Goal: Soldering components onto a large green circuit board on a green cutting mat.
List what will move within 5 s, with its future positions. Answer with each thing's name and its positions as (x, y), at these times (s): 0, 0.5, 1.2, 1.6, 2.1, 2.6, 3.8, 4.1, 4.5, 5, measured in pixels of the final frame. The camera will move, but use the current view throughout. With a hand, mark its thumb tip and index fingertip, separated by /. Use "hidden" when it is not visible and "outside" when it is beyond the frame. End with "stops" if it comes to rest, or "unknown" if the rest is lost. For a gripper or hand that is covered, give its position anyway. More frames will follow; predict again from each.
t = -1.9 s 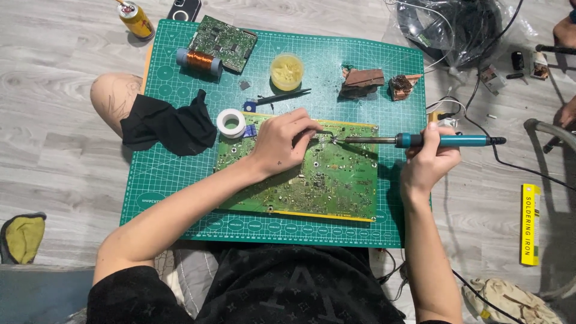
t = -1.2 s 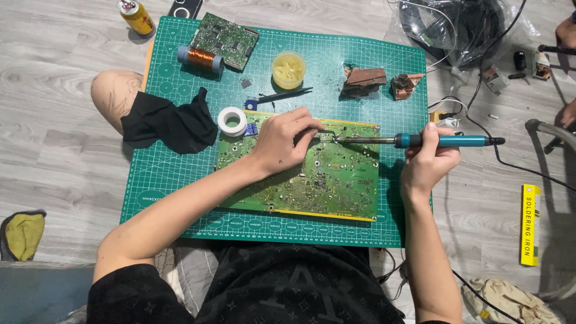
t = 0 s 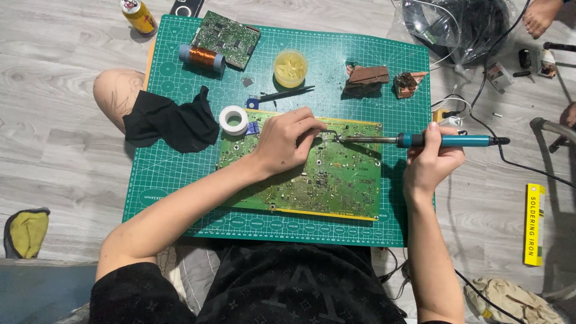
right hand: (437, 122)/(426, 135) (444, 124)/(432, 137) (435, 114)/(425, 127) (439, 111)/(426, 124) (441, 114)/(428, 128) (439, 115)/(427, 128) (440, 116)/(427, 129) (441, 117)/(428, 130) (443, 118)/(430, 130) (449, 120)/(435, 132)

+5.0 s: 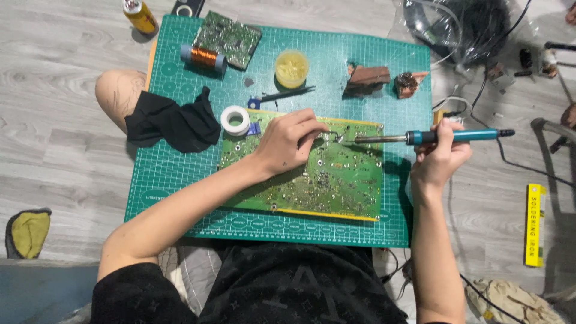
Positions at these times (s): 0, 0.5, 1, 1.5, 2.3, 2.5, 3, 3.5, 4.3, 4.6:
teal soldering iron: (432, 137) (440, 137) (444, 137) (443, 137) (438, 137) (440, 139) (443, 139) (439, 136) (430, 107) (435, 105)
curved silver tweezers: (322, 132) (321, 132) (321, 131) (315, 120) (340, 61) (341, 62) (343, 61) (314, 90) (269, 91) (257, 82)
large green circuit board: (301, 167) (301, 167) (301, 167) (301, 167) (301, 167) (301, 167) (301, 167) (301, 167) (301, 167) (291, 156)
tiny silver component: (339, 139) (339, 139) (338, 138) (339, 127) (356, 72) stops
left hand: (317, 125)/(327, 131) (316, 132)/(324, 130) (317, 132)/(324, 130) (310, 118)/(319, 117) (344, 55)/(346, 60) (345, 56)/(344, 61) (342, 57)/(347, 61) (313, 88)/(312, 88) (268, 93)/(263, 99) (255, 87)/(250, 93)
right hand: (451, 121)/(436, 133) (457, 121)/(447, 131) (461, 123)/(450, 129) (466, 121)/(450, 132) (459, 122)/(445, 133) (462, 121)/(446, 132) (463, 123)/(451, 131) (462, 120)/(447, 129) (461, 94)/(442, 100) (469, 93)/(446, 98)

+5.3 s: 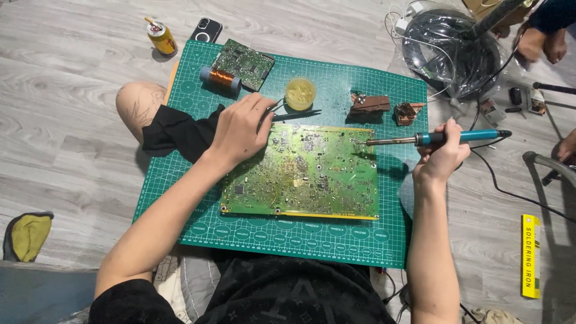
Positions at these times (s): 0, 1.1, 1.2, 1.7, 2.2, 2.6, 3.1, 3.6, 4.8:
curved silver tweezers: (273, 108) (296, 170) stops
white solder wire spool: (243, 129) (243, 129) (243, 129) (246, 131) (248, 127) (239, 123) (255, 117) (257, 122) (261, 123)
left hand: (271, 110)/(275, 105) (301, 171)/(297, 164) (306, 166)/(297, 159) (263, 134)/(259, 127) (263, 130)/(255, 130) (252, 120)/(243, 121) (269, 106)/(268, 107) (273, 117)/(270, 117) (273, 116)/(271, 118)
right hand: (458, 121)/(442, 132) (446, 119)/(434, 130) (443, 119)/(431, 130) stops

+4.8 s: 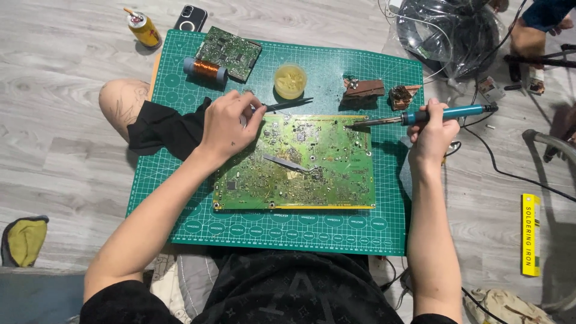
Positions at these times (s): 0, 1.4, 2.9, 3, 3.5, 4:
teal soldering iron: (423, 116) (424, 117) (395, 135) (399, 133) (409, 131) (433, 119)
white solder wire spool: (247, 116) hidden hidden hidden (213, 109) (213, 109)
left hand: (260, 109)/(257, 111) (235, 95)/(231, 97) (243, 98)/(241, 95) (239, 98)/(239, 85) (278, 158)/(274, 153) (291, 156)/(289, 155)
right hand: (435, 99)/(424, 111) (442, 100)/(433, 112) (393, 117)/(393, 129) (397, 120)/(396, 128) (412, 114)/(412, 119) (450, 101)/(441, 113)

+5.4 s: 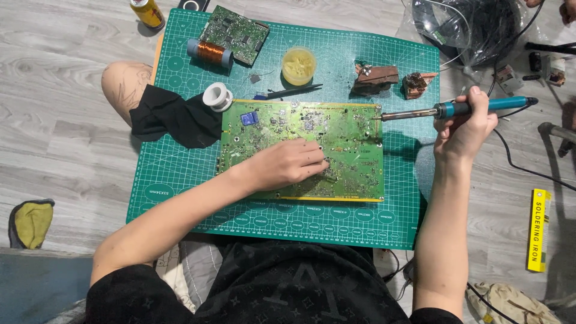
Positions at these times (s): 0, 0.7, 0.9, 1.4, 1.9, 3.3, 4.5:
teal soldering iron: (455, 109) (459, 110) (454, 116) (449, 115) (448, 114) (438, 116) (441, 115)
curved silver tweezers: (320, 171) (319, 163) (316, 141) hidden hidden (306, 143) (266, 140)
left hand: (316, 167)/(323, 164) (313, 157)/(322, 156) (309, 133)/(314, 139) (369, 73)/(362, 78) (376, 68)/(373, 68) (303, 140)/(308, 136) (263, 143)/(266, 139)
right hand: (478, 88)/(466, 102) (481, 90)/(466, 104) (472, 93)/(461, 105) (464, 93)/(459, 98) (464, 92)/(459, 100) (452, 89)/(445, 104) (456, 92)/(454, 102)

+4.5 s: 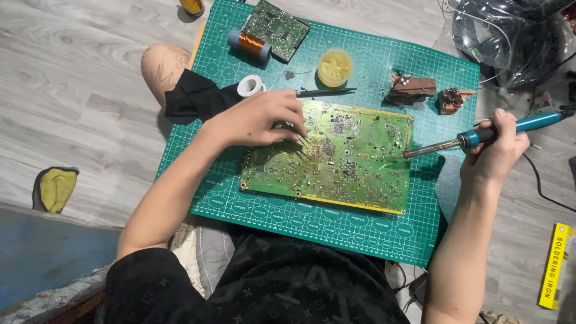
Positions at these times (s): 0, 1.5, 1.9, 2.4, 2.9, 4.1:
curved silver tweezers: (299, 139) (281, 140) (280, 139) (297, 117) (401, 77) (393, 75)
left hand: (297, 141)/(302, 138) (272, 139)/(283, 137) (275, 139)/(282, 138) (296, 118)/(300, 118) (402, 65)/(405, 74) (397, 71)/(393, 70)

